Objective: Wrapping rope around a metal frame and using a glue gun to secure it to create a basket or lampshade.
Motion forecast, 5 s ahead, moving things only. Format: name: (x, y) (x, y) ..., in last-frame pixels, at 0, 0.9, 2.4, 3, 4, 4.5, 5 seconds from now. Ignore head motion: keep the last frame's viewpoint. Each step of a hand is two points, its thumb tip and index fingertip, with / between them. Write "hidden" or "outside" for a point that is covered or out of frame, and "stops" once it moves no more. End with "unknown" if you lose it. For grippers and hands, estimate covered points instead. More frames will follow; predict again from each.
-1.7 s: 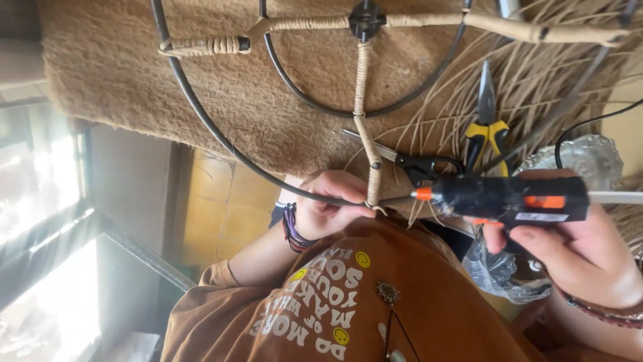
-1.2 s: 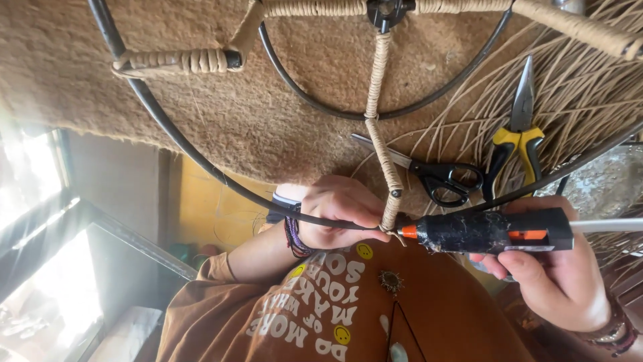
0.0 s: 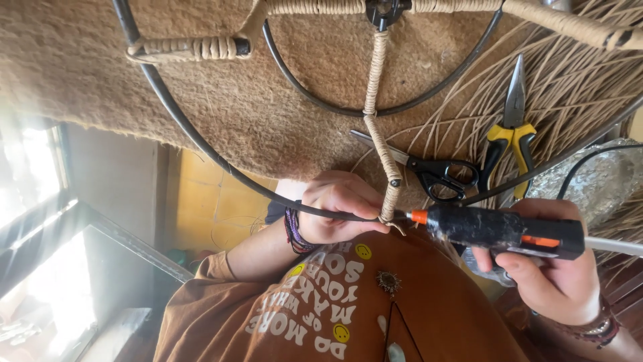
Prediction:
black hot glue gun: (500, 230) (491, 229) (495, 234) (494, 237) (496, 237) (568, 286) (612, 241)
metal lampshade frame with rope-wrapped spokes: (384, 12) (384, 13) (385, 16) (384, 14) (381, 15) (377, 21) (385, 50)
left hand: (389, 230)/(370, 214) (388, 230)/(372, 213) (389, 233)/(373, 215) (387, 231)/(370, 216) (389, 230)/(370, 213) (380, 225)/(363, 209) (381, 203)/(359, 185)
right hand: (503, 255)/(513, 215) (493, 247)/(506, 220) (504, 253)/(507, 225) (496, 255)/(481, 216) (499, 256)/(502, 220) (553, 299)/(584, 251) (576, 251)/(625, 234)

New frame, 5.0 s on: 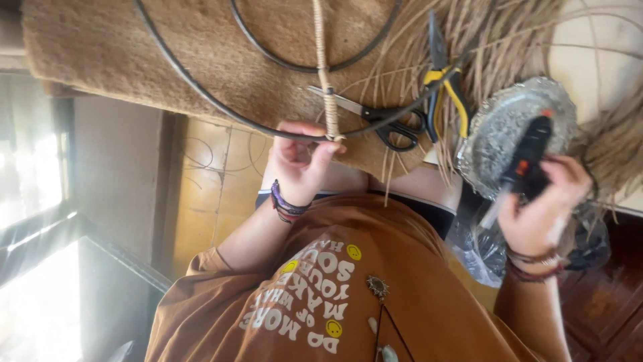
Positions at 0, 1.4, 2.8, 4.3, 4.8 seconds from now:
black hot glue gun: (528, 159) (505, 147) stops
metal lampshade frame with rope-wrapped spokes: (318, 15) (301, 22) (306, 30) (294, 13) (300, 5)
left hand: (337, 147)/(317, 132) (329, 153)/(312, 140) (325, 160)/(310, 144) (297, 134)/(318, 127) (287, 125)/(316, 121)
right hand: (518, 193)/(543, 159) (357, 155)/(327, 146) (360, 169)/(334, 145) (349, 146)/(334, 142) (371, 144)/(325, 140)

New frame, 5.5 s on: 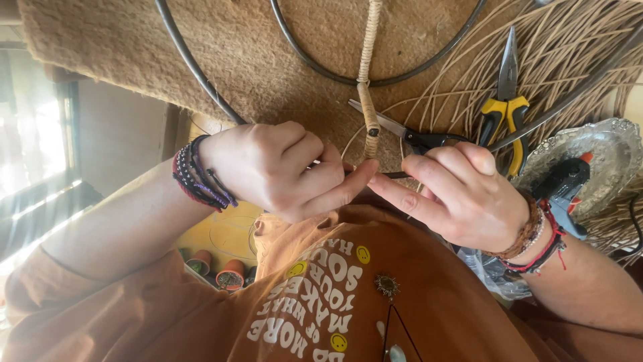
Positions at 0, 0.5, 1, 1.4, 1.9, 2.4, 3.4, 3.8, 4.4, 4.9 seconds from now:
metal lampshade frame with rope-wrapped spokes: (375, 12) (377, 16) (377, 17) (379, 11) outside outside outside outside outside outside
left hand: (345, 156)/(374, 155) (356, 163)/(374, 159) (351, 158)/(372, 155) (350, 166)/(349, 173) (360, 200)/(356, 204) (361, 203)/(349, 206) (358, 202)/(348, 205) (248, 150)/(259, 150) (225, 20)/(249, 50) (359, 191)/(360, 175)
right hand: (426, 179)/(375, 169) (419, 181)/(375, 170) (412, 174)/(374, 167) (411, 180)/(374, 162) (405, 180)/(379, 156) (408, 183)/(382, 157) (409, 182)/(381, 157) (417, 181)/(383, 159) (418, 172)/(385, 158) (417, 173)/(372, 158)

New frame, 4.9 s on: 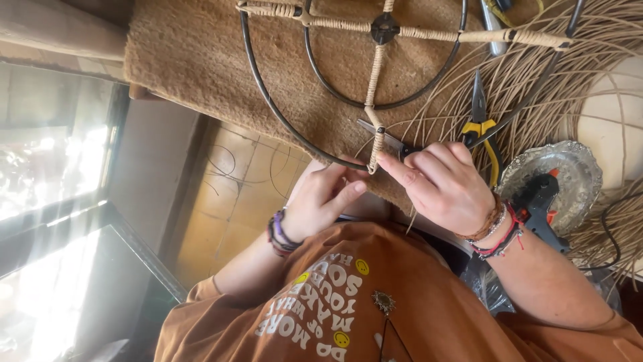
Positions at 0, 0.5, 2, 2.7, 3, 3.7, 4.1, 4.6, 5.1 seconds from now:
left hand: (363, 186)/(364, 178) (380, 178)/(385, 193) (371, 164)/(367, 202) (370, 162)/(365, 206) (371, 162)/(367, 204) (365, 161)/(361, 165) (373, 168)/(369, 164) (368, 168)/(371, 180) (369, 163)/(375, 175)
right hand: (408, 165)/(373, 151) (403, 166)/(374, 147) (377, 154)/(411, 179) (377, 152)/(414, 179) (378, 152)/(417, 182) (375, 155)/(416, 180) stops

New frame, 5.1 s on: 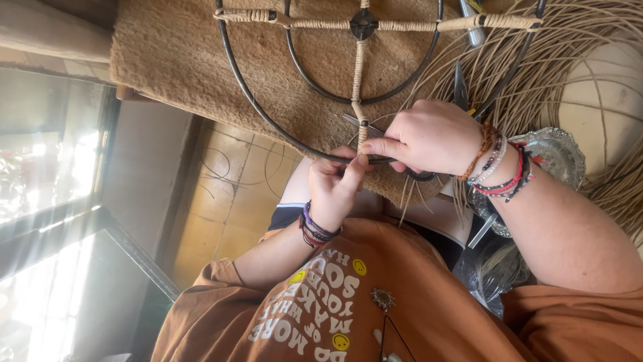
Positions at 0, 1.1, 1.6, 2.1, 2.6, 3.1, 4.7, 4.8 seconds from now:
metal lampshade frame with rope-wrapped spokes: (364, 25) (363, 25) (362, 25) (361, 26) (362, 26) (371, 28) (288, 42) (288, 56)
left hand: (363, 157)/(369, 168) (364, 155)/(367, 171) (362, 156)/(368, 169) (358, 159)/(371, 173) (367, 158)/(371, 174) (311, 169)/(320, 175) (298, 185)/(295, 141) (308, 159)/(313, 129)
right hand: (366, 145)/(405, 171) (367, 145)/(405, 171) (365, 144)/(404, 171) (367, 143)/(401, 170) (367, 145)/(410, 173) (559, 24)/outside (274, 172)/(276, 161) (283, 200)/(274, 191)

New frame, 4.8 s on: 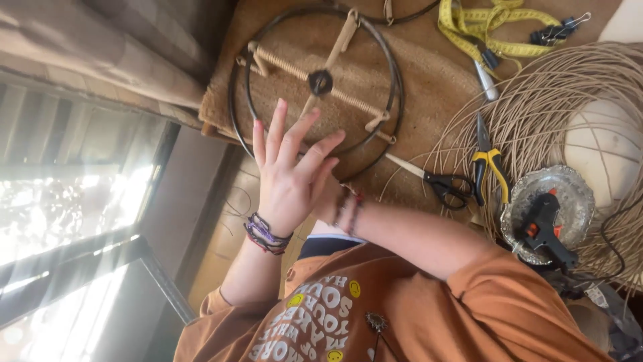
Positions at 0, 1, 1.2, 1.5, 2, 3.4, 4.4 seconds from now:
metal lampshade frame with rope-wrapped spokes: (320, 83) (308, 112) stops
mostly bare black metal lampshade frame: (392, 10) outside outside outside (472, 90) (457, 89) (473, 82)
yellow measuring tape: (490, 28) outside outside (537, 44) stops
black binder clip: hidden hidden outside (425, 36) (433, 134) (405, 139) hidden
left hand: (336, 157)/(342, 133) outside outside (483, 57)/(460, 31) (379, 112)/(402, 132) (394, 152)/(390, 131) (607, 83)/(597, 68)
right hand: (306, 204)/(299, 195) (436, 45)/(452, 1) (462, 31)/(512, 0) (485, 101)/(507, 53) (493, 182)/(475, 170) (448, 177)/(421, 161) (433, 184)/(405, 175)

